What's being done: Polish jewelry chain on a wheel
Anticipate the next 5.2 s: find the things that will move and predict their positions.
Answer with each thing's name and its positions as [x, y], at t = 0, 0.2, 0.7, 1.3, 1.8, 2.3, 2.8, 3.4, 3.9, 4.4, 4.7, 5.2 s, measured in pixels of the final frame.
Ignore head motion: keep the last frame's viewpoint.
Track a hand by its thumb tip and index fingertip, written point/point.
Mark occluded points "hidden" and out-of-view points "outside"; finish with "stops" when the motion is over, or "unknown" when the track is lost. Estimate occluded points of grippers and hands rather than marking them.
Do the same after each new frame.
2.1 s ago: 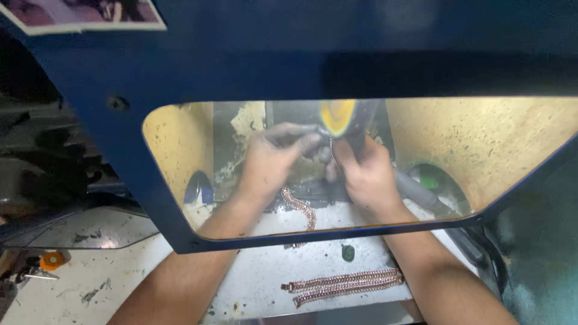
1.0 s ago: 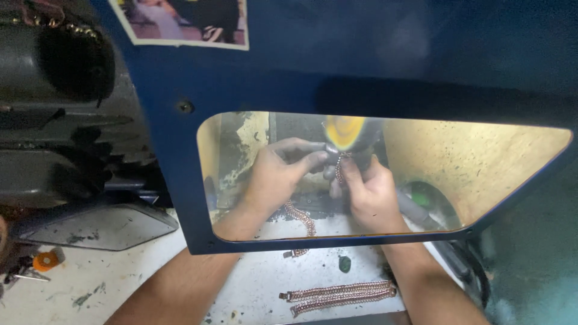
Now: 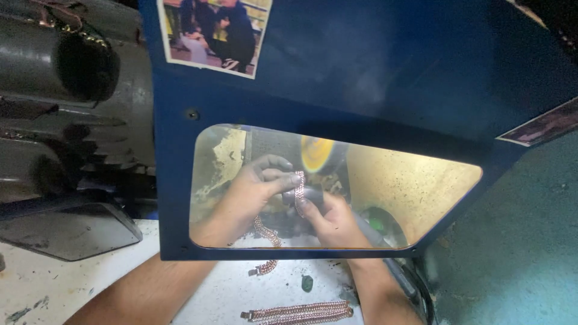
rose-gold chain bracelet: [300, 186] [305, 186] [311, 182] [309, 182] [312, 184] [307, 186] [315, 184] [307, 181] [310, 181] [303, 185] [302, 188] [312, 181]
left hand: [301, 178]/[295, 167] [303, 175]/[297, 166] [308, 178]/[303, 169] [304, 176]/[300, 171] [308, 178]/[302, 170] [306, 172]/[297, 166] [313, 182]/[306, 174] [308, 177]/[300, 169] [307, 175]/[303, 168] [301, 169]/[285, 151] [306, 176]/[291, 158] [310, 182]/[302, 172]
right hand: [292, 201]/[284, 207] [298, 201]/[292, 205] [316, 181]/[308, 191] [315, 184]/[307, 183] [308, 195]/[304, 207] [303, 199]/[294, 199] [312, 184]/[303, 186] [311, 182]/[303, 184] [311, 182]/[302, 184] [297, 201]/[292, 201] [298, 199]/[292, 199] [305, 185]/[299, 186]

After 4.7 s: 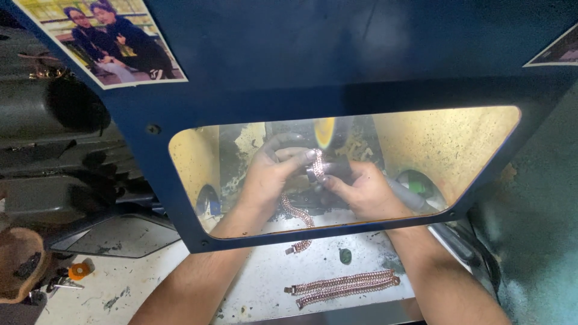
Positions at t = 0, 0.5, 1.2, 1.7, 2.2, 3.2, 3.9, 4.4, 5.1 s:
rose-gold chain bracelet: [318, 165] [327, 156] [321, 156] [324, 153] [327, 153] [324, 156] [319, 172] [310, 153] [343, 257]
left hand: [317, 153]/[303, 136] [322, 158]/[315, 149] [319, 154]/[313, 146] [319, 151]/[313, 145] [320, 154]/[314, 146] [317, 154]/[313, 149] [309, 152]/[305, 139] [289, 137]/[274, 122] [301, 273]/[293, 268]
right hand: [314, 178]/[310, 178] [321, 161]/[317, 163] [323, 160]/[318, 159] [327, 161]/[324, 164] [329, 159]/[326, 169] [324, 157]/[318, 164] [327, 191]/[317, 184] [340, 171]/[342, 156] [392, 248]/[377, 217]

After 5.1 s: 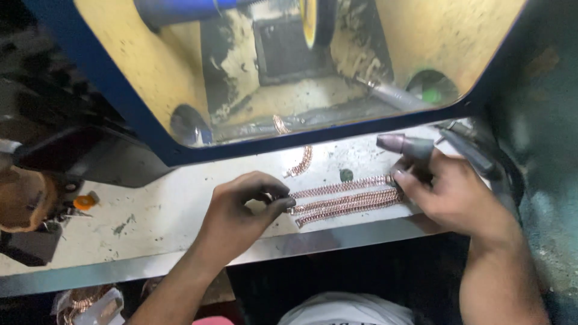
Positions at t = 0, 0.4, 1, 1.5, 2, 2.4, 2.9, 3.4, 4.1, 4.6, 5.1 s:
rose-gold chain bracelet: [343, 187] [344, 199] [352, 201] stops
rose-gold chain bracelet: [304, 152] [304, 152] [304, 152] [311, 139] [310, 130] [312, 131] [311, 135] [292, 117] [296, 112] [301, 94] [314, 93]
left hand: [296, 203]/[287, 198] [297, 212]/[292, 211] [291, 167]/[284, 145] [282, 122]/[286, 114] [285, 112]/[292, 98] [293, 113]/[297, 104] [298, 108]/[302, 97] [287, 97]/[281, 77] [286, 96]/[278, 79] [269, 79]/[266, 63] [271, 85]/[267, 71]
right hand: [397, 173]/[382, 141] [401, 192]/[394, 169] [427, 172]/[430, 148] [365, 176]/[349, 134] [327, 108]/[349, 79] [333, 62]/[349, 32] [342, 56]/[359, 27] [332, 157]/[357, 126] [295, 108]/[297, 74] [327, 94]/[335, 62] [342, 84]/[342, 58]

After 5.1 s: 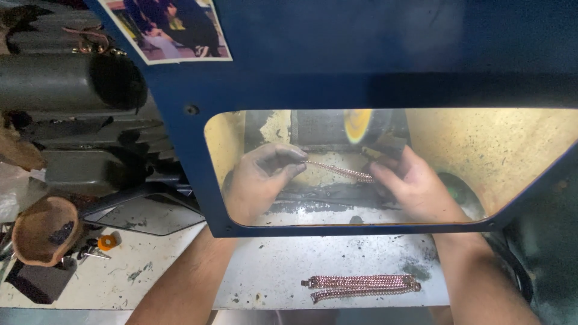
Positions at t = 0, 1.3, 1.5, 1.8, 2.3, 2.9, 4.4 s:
rose-gold chain bracelet: [340, 171] [326, 176] [333, 168] [327, 165] [341, 152] [339, 155] [371, 150]
left hand: [306, 164]/[304, 152] [314, 148]/[310, 135] [326, 134]/[312, 124] [322, 134]/[303, 123] [336, 150]/[330, 130] [343, 145]/[336, 140] [352, 221]/[363, 214]
right hand: [367, 169]/[369, 144] [350, 179]/[368, 178] [346, 184]/[364, 176] [352, 198]/[366, 189] [324, 153]/[342, 154] [327, 153]/[337, 156] [370, 138]/[363, 139]

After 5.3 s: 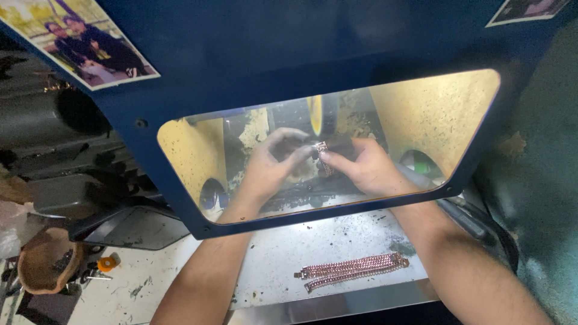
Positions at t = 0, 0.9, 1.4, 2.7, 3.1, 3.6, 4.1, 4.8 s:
rose-gold chain bracelet: [324, 157] [322, 152] [328, 156] [348, 150] [349, 146] [354, 143] stops
left hand: [318, 145]/[309, 133] [315, 137]/[310, 132] [322, 152]/[311, 133] [320, 199]/[326, 182] [314, 205]/[324, 185] [312, 200]/[332, 187] [330, 155]/[311, 150] [330, 198]/[330, 181]
right hand: [312, 149]/[318, 148] [308, 145]/[316, 155] [318, 142]/[326, 150] [346, 129]/[339, 136] [349, 128]/[341, 135] [354, 124]/[344, 131] [355, 125]/[344, 130] [351, 126]/[342, 135]

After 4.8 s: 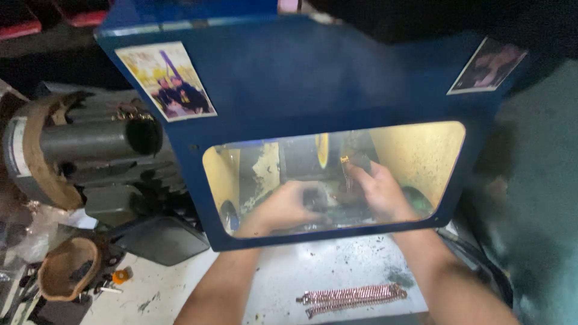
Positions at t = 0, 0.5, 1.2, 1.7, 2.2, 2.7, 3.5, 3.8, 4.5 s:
rose-gold chain bracelet: [347, 173] [327, 187] [318, 184] [315, 184] [319, 180] [318, 179] [320, 175] [321, 175] [321, 181]
left hand: [327, 220]/[327, 206] [323, 198]/[316, 184] [313, 181]/[314, 175] [320, 178]/[319, 172] [325, 176]/[322, 171] [326, 173]/[323, 169] [323, 165]/[323, 167] [328, 180]/[326, 166] [318, 184]/[318, 175]
right hand: [347, 161]/[339, 167] [313, 180]/[321, 180] [312, 185]/[336, 191] [304, 185]/[315, 192] [311, 178]/[317, 182] [309, 177]/[315, 182] [311, 178]/[318, 184] [315, 176]/[321, 182] [294, 176]/[315, 185]

